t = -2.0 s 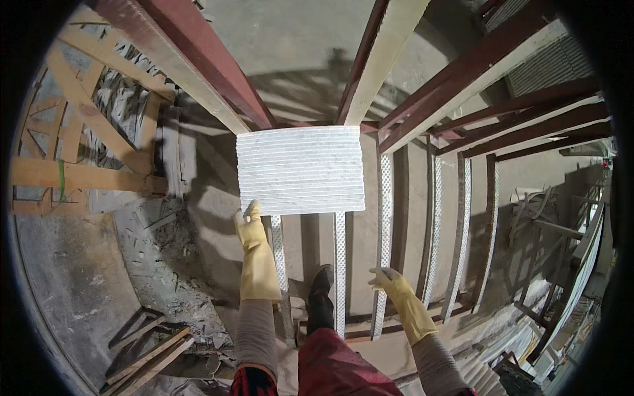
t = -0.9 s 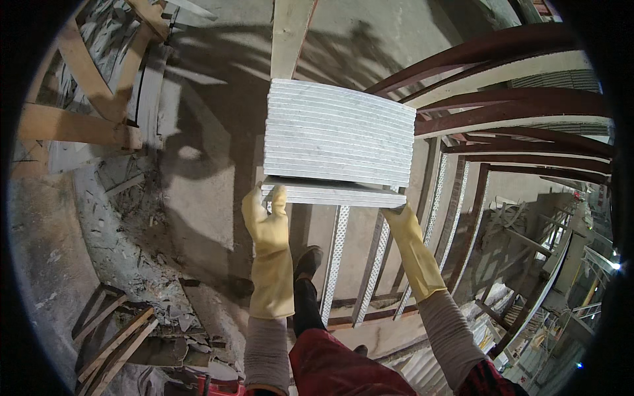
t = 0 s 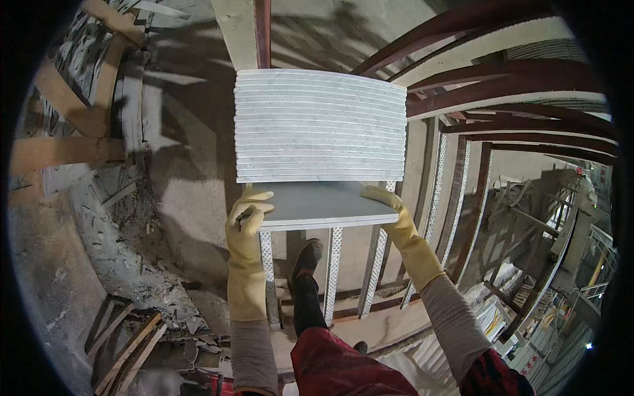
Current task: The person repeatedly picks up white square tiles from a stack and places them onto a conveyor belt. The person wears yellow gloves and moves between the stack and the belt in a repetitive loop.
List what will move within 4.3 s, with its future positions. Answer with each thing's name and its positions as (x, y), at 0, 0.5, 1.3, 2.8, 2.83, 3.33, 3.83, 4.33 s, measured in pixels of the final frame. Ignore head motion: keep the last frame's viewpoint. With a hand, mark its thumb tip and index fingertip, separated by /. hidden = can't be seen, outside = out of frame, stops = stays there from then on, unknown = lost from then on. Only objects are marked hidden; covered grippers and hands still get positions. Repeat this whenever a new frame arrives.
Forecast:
white square marble tile: (325, 225) (323, 241) (399, 394) (475, 372) (476, 370) (499, 347) (512, 326) (515, 316)
white square marble tile: (323, 206) (323, 226) (400, 390) (474, 370) (476, 369) (499, 345) (512, 324) (516, 313)
left hand: (258, 212)/(268, 208) (250, 228)/(261, 229) (425, 387)/(413, 393) (501, 359)/(496, 362) (503, 357)/(497, 360) (522, 333)/(518, 336) (532, 309)/(529, 312) (535, 301)/(532, 303)
right hand: (368, 212)/(368, 195) (371, 233)/(366, 222) (408, 395)/(401, 395) (465, 385)/(466, 384) (467, 383)/(469, 382) (492, 359)/(494, 358) (505, 340)/(509, 337) (509, 330)/(512, 326)

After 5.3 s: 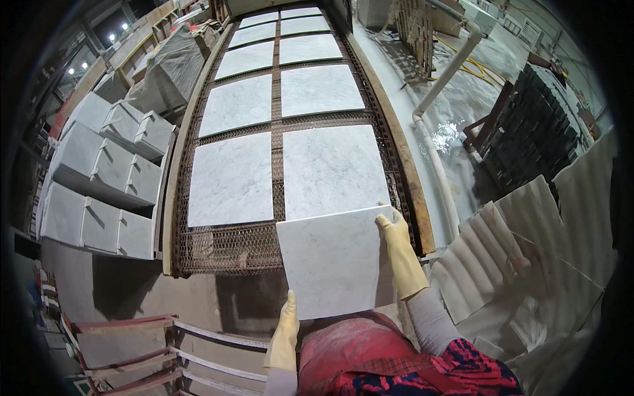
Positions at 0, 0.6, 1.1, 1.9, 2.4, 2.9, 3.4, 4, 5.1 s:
left hand: (290, 291)/(299, 292) (289, 285)/(302, 289) (289, 300)/(301, 302) (290, 298)/(304, 302) (285, 301)/(295, 297) (285, 307)/(307, 306) (280, 308)/(298, 306) (284, 306)/(305, 314) (291, 309)/(314, 310)
right hand: (378, 217)/(383, 205) (384, 274)/(377, 280) (386, 287)/(377, 290) (383, 289)/(379, 291) (385, 286)/(379, 288) (382, 284)/(377, 286) (383, 284)/(376, 285) (386, 284)/(381, 284) (396, 272)/(390, 280)

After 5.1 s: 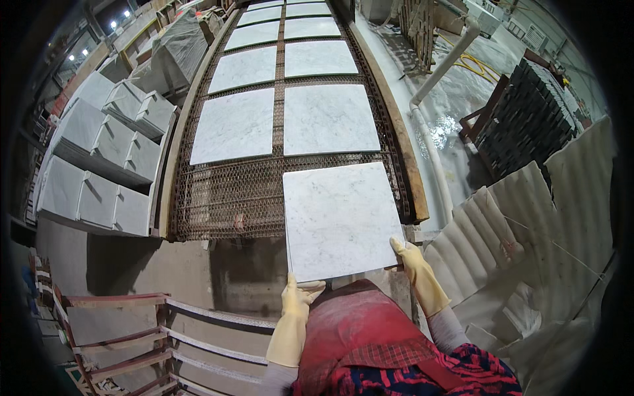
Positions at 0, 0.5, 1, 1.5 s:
white square marble tile: (343, 222) (341, 219) (333, 213) (319, 213)
left hand: (286, 272)/(309, 275) (282, 271)/(302, 270) (329, 267)/(320, 253) (305, 245)/(313, 242)
right hand: (392, 237)/(386, 248) (392, 244)/(390, 248) (386, 248)/(377, 255) (389, 238)/(384, 242)

